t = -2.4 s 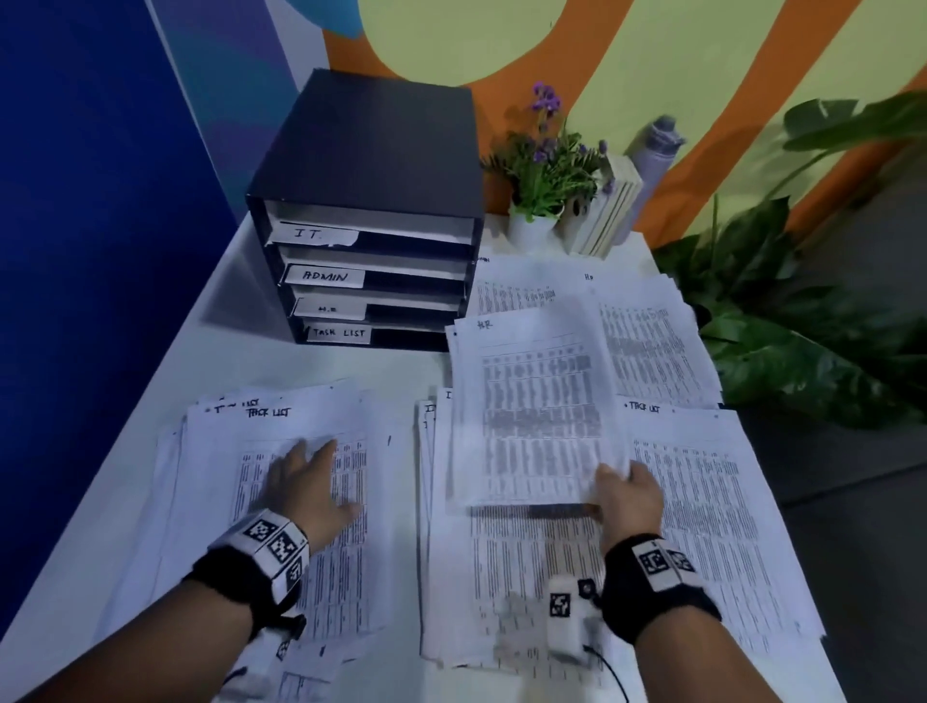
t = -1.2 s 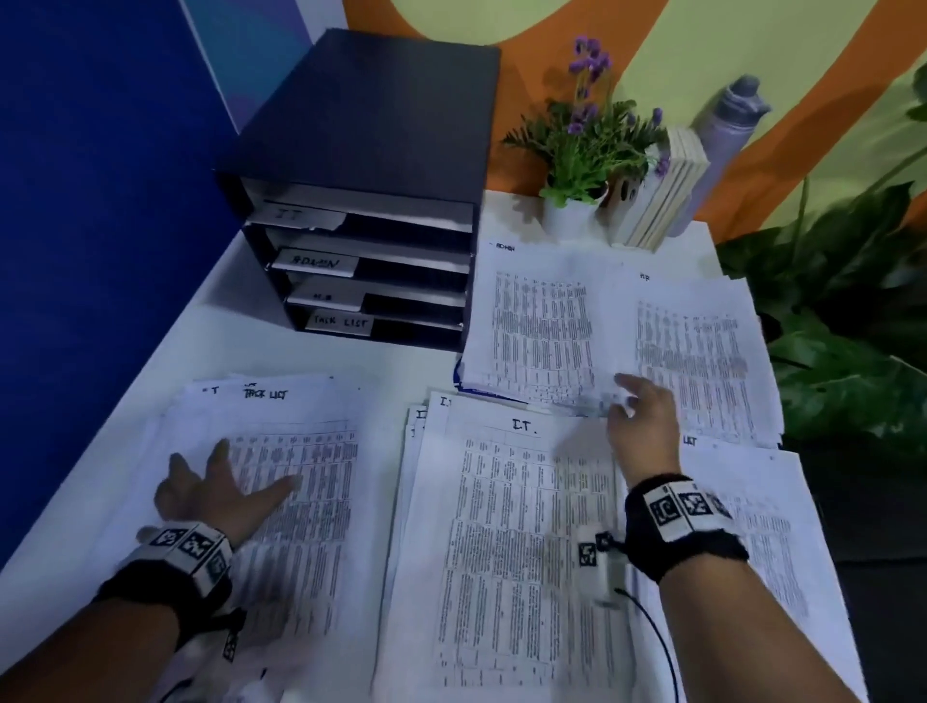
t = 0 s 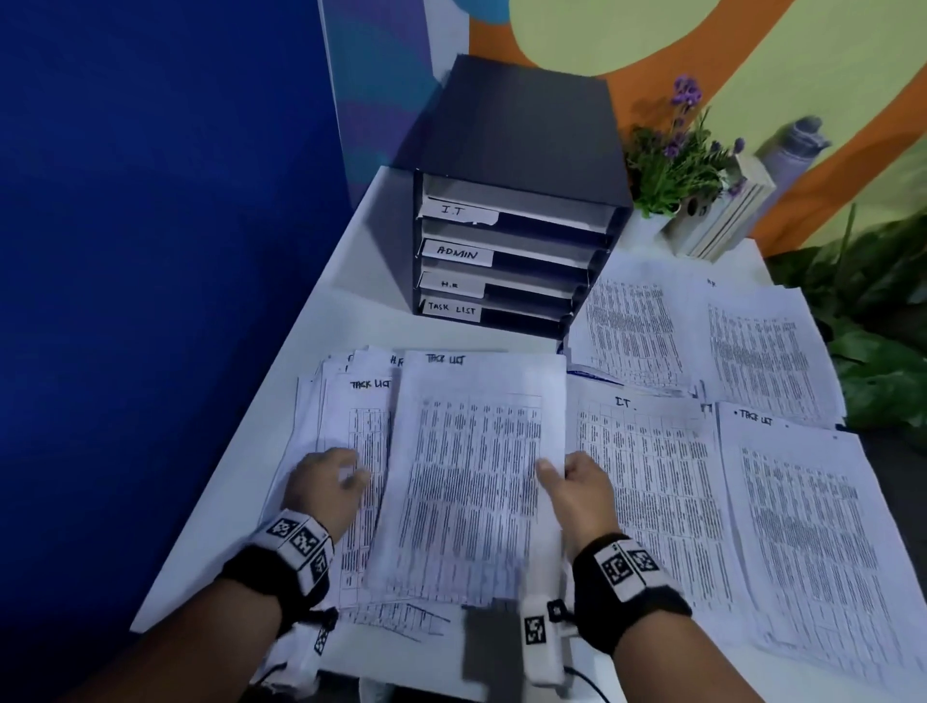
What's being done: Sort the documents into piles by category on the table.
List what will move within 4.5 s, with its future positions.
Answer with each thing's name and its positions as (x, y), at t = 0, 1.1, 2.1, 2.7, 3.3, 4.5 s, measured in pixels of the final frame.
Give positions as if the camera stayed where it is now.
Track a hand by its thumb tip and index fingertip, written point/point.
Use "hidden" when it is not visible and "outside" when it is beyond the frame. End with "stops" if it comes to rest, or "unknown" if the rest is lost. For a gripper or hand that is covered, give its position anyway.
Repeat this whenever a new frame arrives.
Task List table sheets: (466, 478) (460, 507) (478, 503) (479, 492) (523, 463) (819, 536)
IT sheets with lined top page: hidden (354, 438) (371, 443) (356, 409) (410, 348) (657, 470)
left hand: (364, 468)/(357, 463) (354, 447)/(361, 450) (362, 447)/(355, 455) (357, 428)/(381, 413) (443, 359)/(439, 378) (605, 407)/(594, 364)
right hand: (539, 460)/(556, 477) (528, 489)/(531, 479) (552, 490)/(548, 488) (558, 488)/(556, 475) (611, 440)/(602, 442) (715, 460)/(712, 461)

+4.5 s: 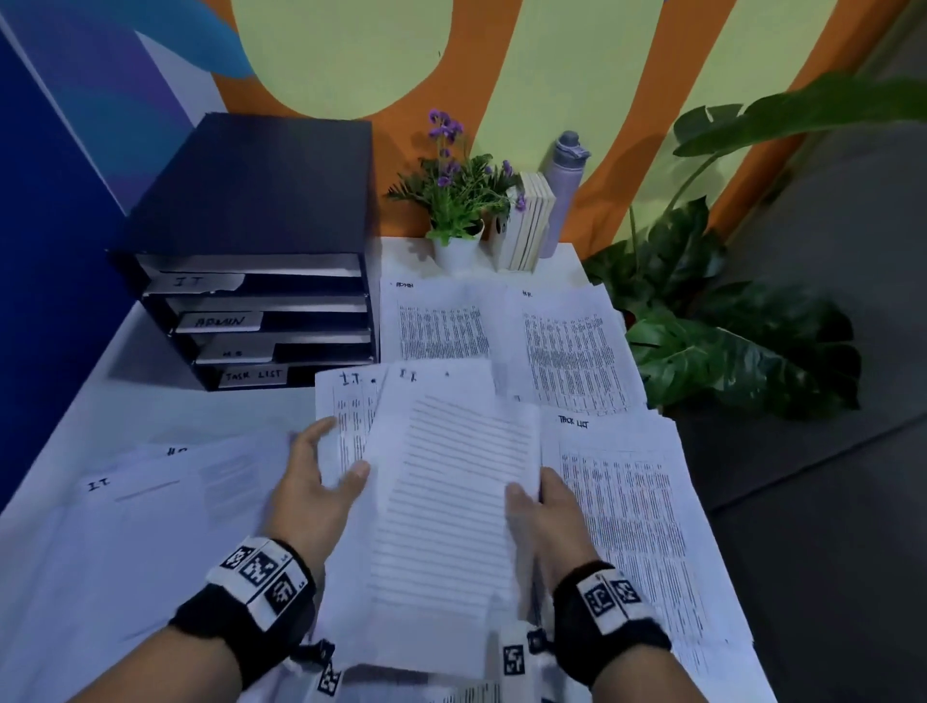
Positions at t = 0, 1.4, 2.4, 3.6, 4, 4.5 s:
IT sheets with lined top page: (442, 515) (446, 542) (446, 542) hidden hidden hidden
mostly blank IT sheet: (174, 558) (174, 558) (131, 631) (404, 556) (419, 556) (419, 556)
IT text sheets: hidden hidden hidden (230, 523) (279, 526) (335, 538)
HR table sheet with punched holes: hidden hidden hidden (43, 498) (52, 510) (101, 524)
left hand: (365, 466)/(345, 423) (215, 579)/(158, 531) (128, 627)/(111, 594) (129, 547)/(112, 543) (148, 553)/(130, 543) (162, 565)/(160, 556)
right hand: (506, 485)/(507, 486) (410, 578)/(399, 519) (337, 574)/(329, 584) (511, 537)/(515, 489) (335, 525)/(359, 502) (404, 546)/(400, 526)

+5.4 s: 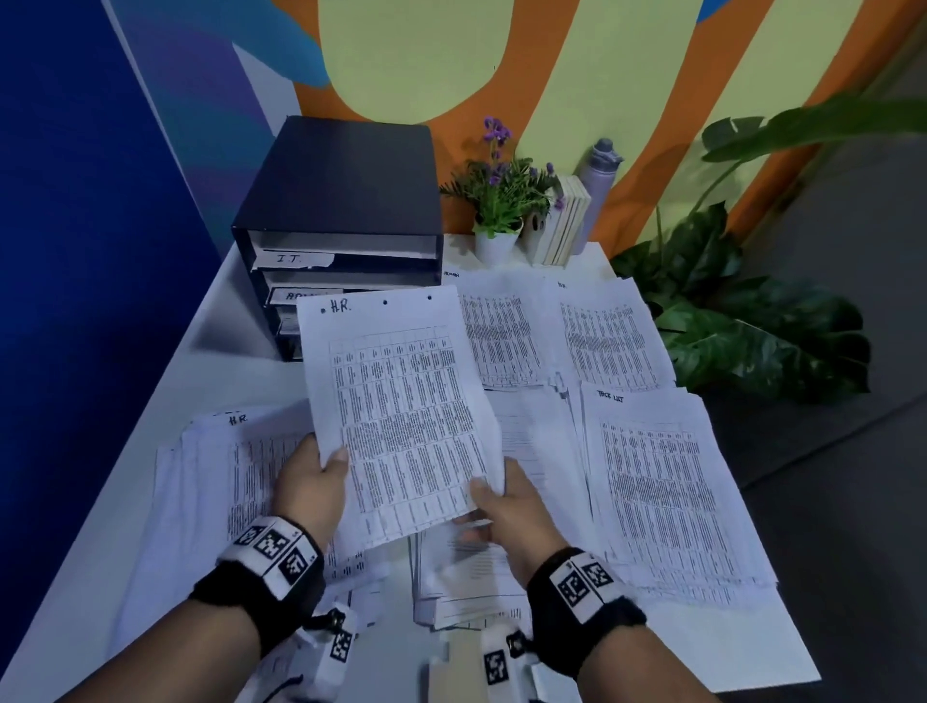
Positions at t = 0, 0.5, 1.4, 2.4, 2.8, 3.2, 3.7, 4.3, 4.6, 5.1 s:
HR table sheet with punched holes: (403, 417) (506, 410) (619, 329) (591, 337) (591, 337) (591, 337) (591, 337) (591, 337) (591, 337) hidden
HR table sheets: (264, 493) (264, 493) (264, 493) (291, 505) (305, 506) (342, 484) (334, 498) (345, 479) (390, 411) (599, 334)
IT sheets with black-ruled top page: hidden hidden hidden hidden hidden hidden (212, 513) (225, 493) (264, 452) (441, 440)
left hand: (339, 448)/(348, 435) (427, 448)/(422, 433) (465, 533)/(474, 477) (257, 553)/(203, 530) (228, 550)/(224, 508) (219, 548)/(216, 513) (241, 540)/(223, 523) (214, 529)/(205, 509) (250, 483)/(244, 461) (381, 464)/(376, 442)
right hand: (475, 477)/(471, 469) (575, 480)/(575, 476) (662, 379)/(695, 365) (362, 520)/(362, 507) (371, 507)/(377, 510) (421, 500)/(417, 497) (396, 492)/(403, 503) (393, 502)/(416, 463) (461, 456)/(471, 428) (664, 413)/(668, 388)

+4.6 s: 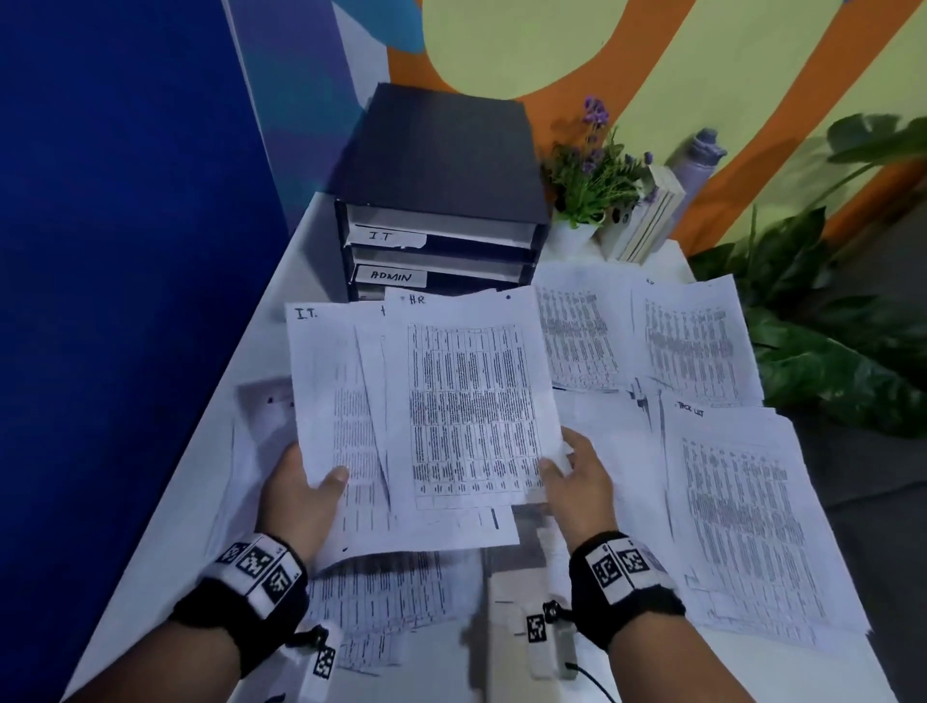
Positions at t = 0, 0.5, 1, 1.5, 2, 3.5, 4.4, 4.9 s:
HR table sheets: (466, 401) (689, 343) (715, 342) (701, 343) stops
IT sheets with black-ruled top page: (352, 435) (557, 431) (613, 417) (630, 413) (616, 440) (562, 510) stops
Admin table sheets: hidden (342, 504) (342, 504) (342, 504) (342, 504) (373, 536) (385, 532) (404, 522)
left hand: (338, 465)/(332, 442) (465, 458)/(459, 435) (534, 438)/(487, 424) (499, 419)/(504, 424) (473, 438)/(480, 444) (322, 535)/(288, 481) (325, 512)/(327, 492) (301, 500)/(291, 472)
right hand: (546, 460)/(556, 431) (764, 436)/(770, 409) (777, 396)/(772, 372) (646, 431)/(662, 441) (642, 454)/(651, 463) (436, 528)/(454, 501) (443, 527)/(466, 483) (473, 501)/(475, 508)

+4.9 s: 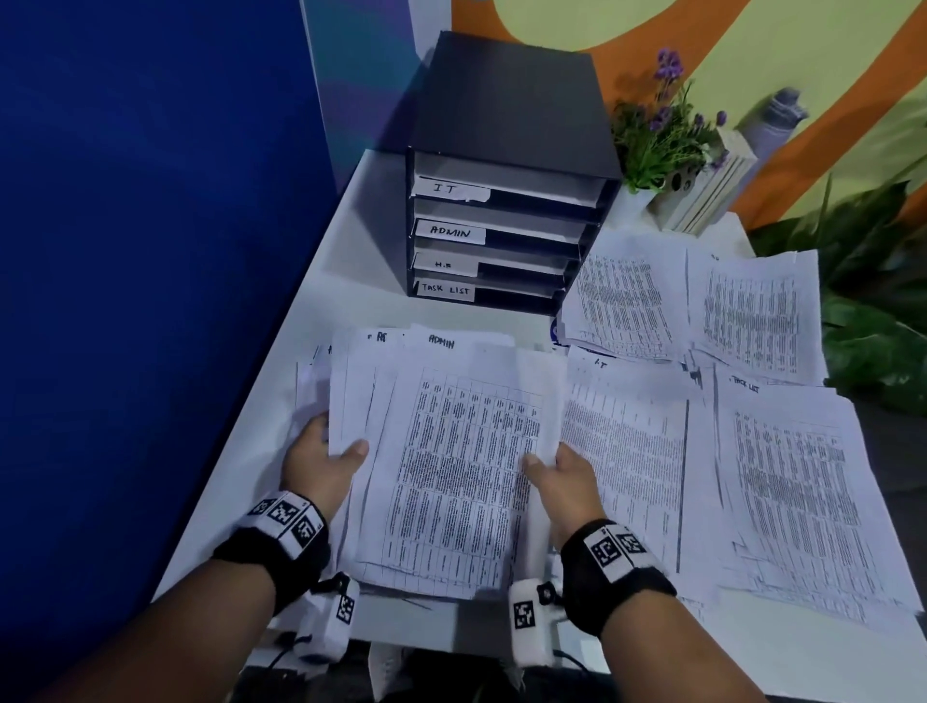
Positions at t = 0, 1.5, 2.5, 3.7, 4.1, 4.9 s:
Admin table sheets: (456, 471) (490, 425) (709, 358) (641, 286) stops
HR table sheets: (352, 428) (378, 361) (551, 400) (572, 428) (592, 444) (625, 375)
left hand: (362, 442)/(353, 416) (397, 395)/(393, 376) (523, 381)/(515, 366) (497, 388)/(491, 386) (535, 405)/(523, 393) (623, 360)/(572, 368)
right hand: (525, 456)/(526, 463) (562, 414)/(573, 388) (784, 439)/(792, 408) (665, 412)/(687, 424) (684, 421)/(684, 426) (696, 429)/(724, 386)

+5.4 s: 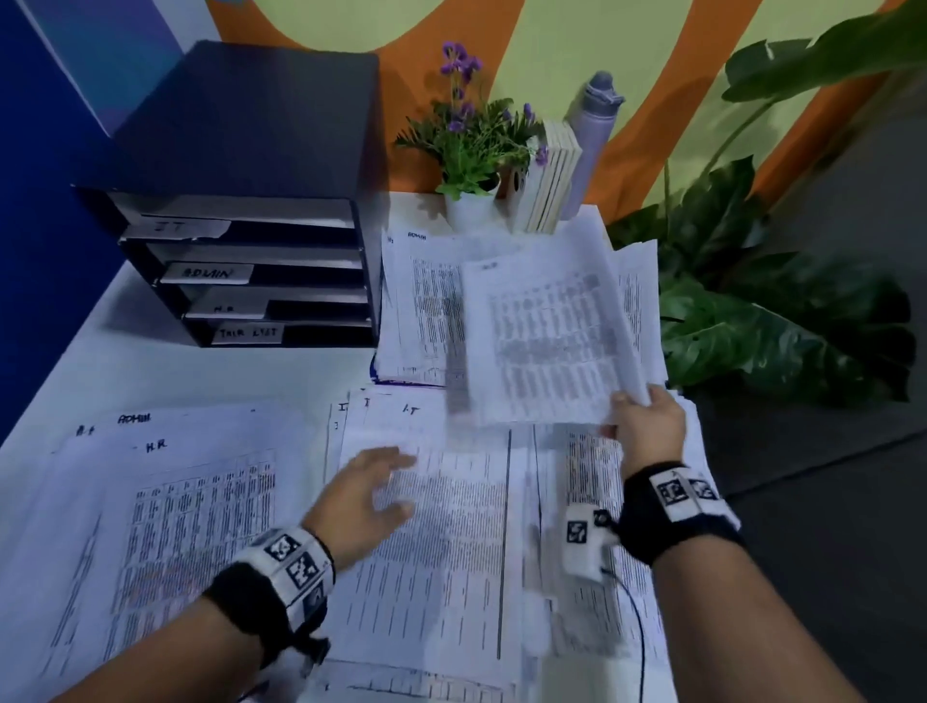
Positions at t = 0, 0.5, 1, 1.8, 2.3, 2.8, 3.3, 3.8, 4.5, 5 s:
HR table sheets: (550, 333) (593, 321) (587, 332) (587, 332) (587, 332) (587, 332) (587, 332) hidden hidden hidden
HR table sheet: (188, 544) (188, 544) (188, 544) (147, 526) (125, 584) (123, 540) (334, 413) (577, 315) stops
Admin table sheet: (138, 422) (138, 422) (138, 422) (157, 389) (132, 445) (159, 395) (260, 435) (405, 442) (428, 408) (486, 312)
Task List and HR sheets: hidden hidden hidden hidden (55, 491) (59, 453) (144, 380) (290, 378) (306, 362) (337, 417)
left hand: (416, 499)/(419, 452) (405, 515)/(404, 454) (156, 559)/(90, 521) (93, 567)/(86, 546) (87, 567)/(49, 604) (72, 540)/(68, 510) (197, 473)/(197, 452) (321, 462)/(313, 448) (349, 424)/(334, 415) (284, 455)/(277, 439)
right hand: (620, 395)/(616, 392) (625, 377)/(633, 348) (317, 514)/(302, 503) (251, 525)/(305, 472) (285, 537)/(274, 556) (281, 501)/(282, 490) (444, 450)/(451, 445) (651, 381)/(645, 357) (490, 425)/(491, 422) (539, 320)/(556, 290)

